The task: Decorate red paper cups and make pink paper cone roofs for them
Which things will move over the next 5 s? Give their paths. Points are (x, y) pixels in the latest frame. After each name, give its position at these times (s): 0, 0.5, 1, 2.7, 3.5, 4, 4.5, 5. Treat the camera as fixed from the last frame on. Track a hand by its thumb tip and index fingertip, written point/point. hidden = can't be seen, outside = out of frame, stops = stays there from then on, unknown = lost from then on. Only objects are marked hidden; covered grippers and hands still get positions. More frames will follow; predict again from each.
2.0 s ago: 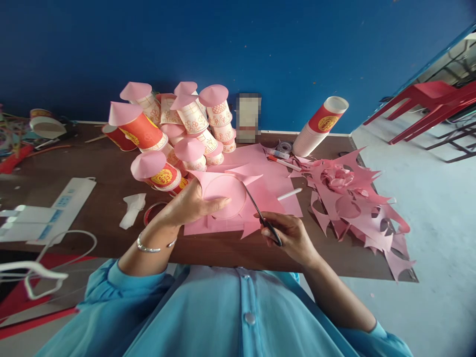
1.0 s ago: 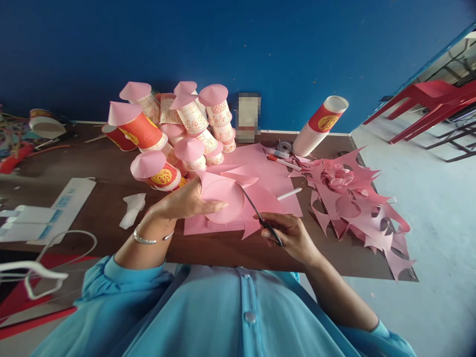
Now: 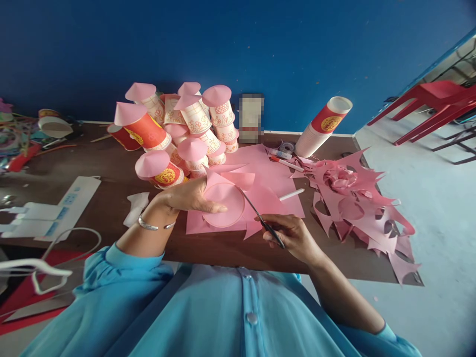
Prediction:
black-handled scissors: (263, 220) (261, 220) (262, 221) (278, 200) (312, 171) (277, 161) (263, 192) (274, 180)
pink paper circle: (224, 203) (223, 206) (224, 207) (228, 225) (200, 234) (175, 242) (193, 223) (247, 186)
white pen with orange cap: (292, 194) (292, 194) (292, 194) (292, 194) (288, 162) (281, 171) (275, 180) (276, 179)
pink paper sheet with scalloped edge: (263, 194) (263, 194) (263, 194) (263, 194) (263, 194) (246, 194) (235, 202) (235, 205)
left hand: (228, 211)/(242, 185) (226, 211)/(239, 184) (225, 213)/(228, 205) (232, 224)/(224, 217) unknown
right hand: (260, 233)/(253, 222) (260, 232)/(252, 221) (261, 233)/(253, 223) (283, 208)/(280, 200) (326, 178)/(315, 166) (284, 171)/(278, 161) (274, 196)/(265, 192) (261, 188)/(267, 177)

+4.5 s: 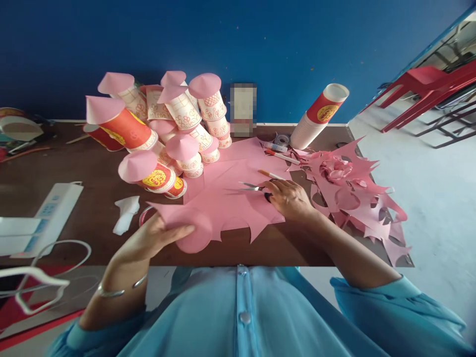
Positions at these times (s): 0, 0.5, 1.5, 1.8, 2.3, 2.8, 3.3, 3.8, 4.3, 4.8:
black-handled scissors: (260, 188) (273, 176) (257, 185) stops
pink paper circle: (190, 228) (244, 184) (229, 170) (234, 172) (235, 174) (235, 174) (235, 175) (234, 173) stops
left hand: (202, 223)/(195, 222) (254, 182)/(248, 184) (234, 165)/(229, 173) (241, 168)/(228, 181) (242, 169)/(228, 184) (240, 170)/(225, 183) (241, 170)/(225, 184) (240, 170)/(223, 183) (239, 168)/(219, 182) (237, 165)/(211, 179)
right hand: (272, 192)/(262, 188) (260, 186)/(265, 174) (251, 192)/(246, 183) (249, 195)/(250, 199) (249, 194)/(253, 201) (250, 194)/(253, 200) (251, 193)/(254, 201) (249, 195)/(248, 195) (249, 196)/(246, 189) (250, 196)/(245, 190)

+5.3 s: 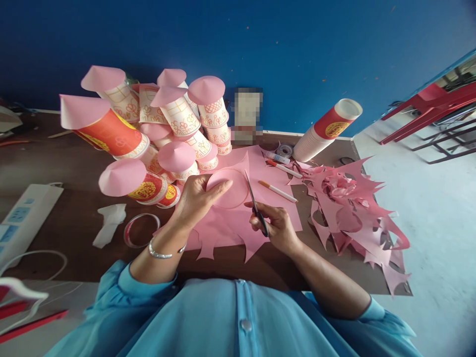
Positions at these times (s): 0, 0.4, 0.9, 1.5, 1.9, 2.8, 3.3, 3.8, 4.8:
left hand: (234, 181)/(205, 194) (234, 181)/(208, 194) (232, 179)/(214, 194) (227, 177)/(213, 190) (227, 176)/(210, 192) (230, 180)/(215, 193) (228, 176)/(223, 184) (231, 182)/(225, 186) (229, 180)/(225, 182)

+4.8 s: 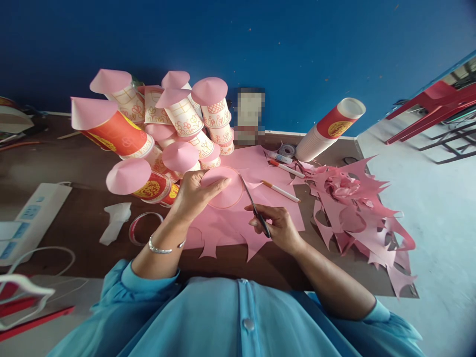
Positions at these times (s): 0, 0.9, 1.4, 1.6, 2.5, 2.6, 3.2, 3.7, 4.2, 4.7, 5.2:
black-handled scissors: (255, 208) (255, 209) (255, 210) (255, 210) (258, 209) (258, 209) (277, 193) (318, 214) (282, 210) (271, 200) (265, 209)
pink paper circle: (222, 187) (221, 187) (221, 185) (223, 187) (221, 187) (222, 188) (226, 193) (230, 196) (245, 221) (240, 202) (232, 200)
left hand: (232, 179)/(228, 181) (233, 180)/(226, 183) (231, 179)/(226, 182) (233, 181)/(226, 184) (232, 180)/(224, 186) (232, 182)/(224, 186) (239, 186)/(231, 190) (240, 192)/(231, 196) (263, 222)/(254, 214) (245, 198)/(243, 201) (243, 191)/(238, 191)
right hand: (247, 221)/(243, 212) (247, 221)/(242, 213) (246, 222)/(242, 214) (246, 222)/(242, 213) (248, 221)/(243, 210) (248, 221)/(243, 210) (275, 197)/(264, 194) (343, 214)/(311, 208) (265, 224)/(270, 203) (252, 210)/(260, 198) (254, 221)/(249, 207)

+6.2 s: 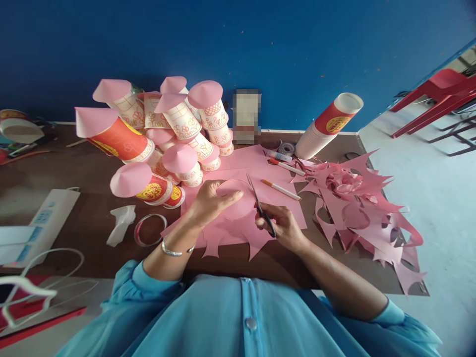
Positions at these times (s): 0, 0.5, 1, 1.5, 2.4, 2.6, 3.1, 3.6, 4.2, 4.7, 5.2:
black-handled scissors: (261, 208) (261, 209) (261, 210) (261, 212) (259, 216) stops
pink paper circle: (235, 199) (235, 200) (234, 200) (233, 201) (227, 202) (227, 201) (225, 200) (225, 200) (225, 203) stops
left hand: (246, 192)/(243, 194) (247, 192)/(242, 198) (245, 195)/(239, 197) (242, 195)/(238, 198) (239, 199)/(237, 198) (239, 197)/(235, 196) (236, 193)/(228, 195) (237, 192)/(231, 194) (236, 197)/(228, 200) (233, 193)/(220, 199) (235, 196)/(218, 201)
right hand: (251, 221)/(248, 215) (252, 222)/(248, 212) (252, 223)/(247, 212) (253, 225)/(246, 212) (254, 227)/(245, 218) stops

